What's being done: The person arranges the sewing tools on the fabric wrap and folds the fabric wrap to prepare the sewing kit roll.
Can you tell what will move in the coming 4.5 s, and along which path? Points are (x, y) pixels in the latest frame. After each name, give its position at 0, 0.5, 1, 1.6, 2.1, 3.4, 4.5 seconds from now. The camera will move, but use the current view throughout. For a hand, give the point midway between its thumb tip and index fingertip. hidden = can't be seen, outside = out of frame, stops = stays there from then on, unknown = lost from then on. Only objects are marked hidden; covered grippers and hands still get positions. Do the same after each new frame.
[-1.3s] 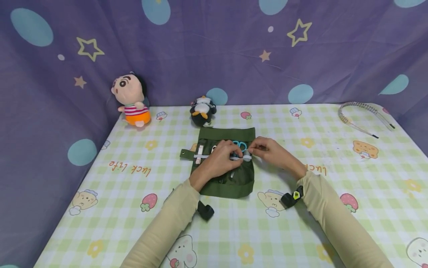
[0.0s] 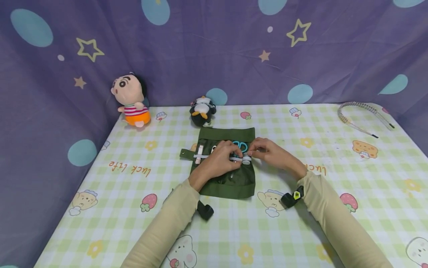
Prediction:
left hand: (237, 161) (237, 161) (235, 159) (206, 160) (186, 175) (184, 191) (182, 184)
right hand: (244, 154) (243, 155) (245, 147) (254, 134) (251, 129) (248, 130) (255, 135)

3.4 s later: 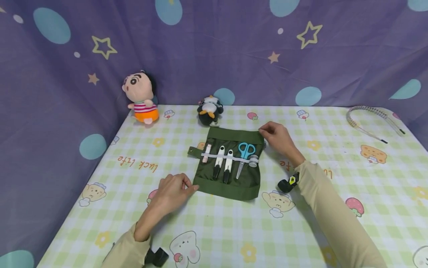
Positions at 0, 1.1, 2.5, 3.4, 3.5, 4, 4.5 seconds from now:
green fabric sewing kit wrap: (230, 162) (231, 163) (247, 158) stops
small gray thread spool: (253, 161) (255, 165) (259, 174) (251, 178) stops
left hand: (190, 188) (188, 181) (201, 144) (211, 132) (211, 132) (219, 159) (215, 185)
right hand: (255, 130) (261, 136) (287, 162) (283, 185) (283, 185) (282, 186) (276, 189)

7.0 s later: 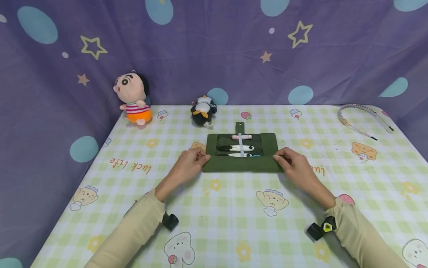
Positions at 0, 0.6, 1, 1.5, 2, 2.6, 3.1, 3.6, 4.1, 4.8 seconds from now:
left hand: (204, 158) (204, 158) (204, 159) (208, 161) (208, 168) (207, 160) (206, 148) (206, 144) stops
right hand: (269, 157) (269, 157) (268, 160) (265, 168) (266, 167) (270, 160) (267, 147) (266, 143) (265, 147) (264, 146)

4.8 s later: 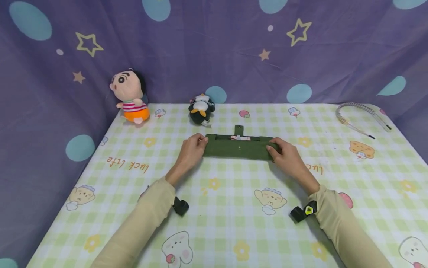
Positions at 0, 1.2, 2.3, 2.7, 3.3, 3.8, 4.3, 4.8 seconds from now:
right hand: (262, 145) (263, 145) (241, 125) (235, 125) (234, 130) (234, 142) (235, 148) (234, 151)

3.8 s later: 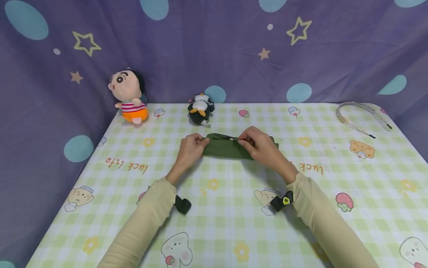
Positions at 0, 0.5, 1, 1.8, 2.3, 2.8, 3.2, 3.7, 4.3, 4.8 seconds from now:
right hand: (234, 142) (234, 148) (234, 151) (234, 153) (235, 151) (235, 150) (266, 139) (267, 147) stops

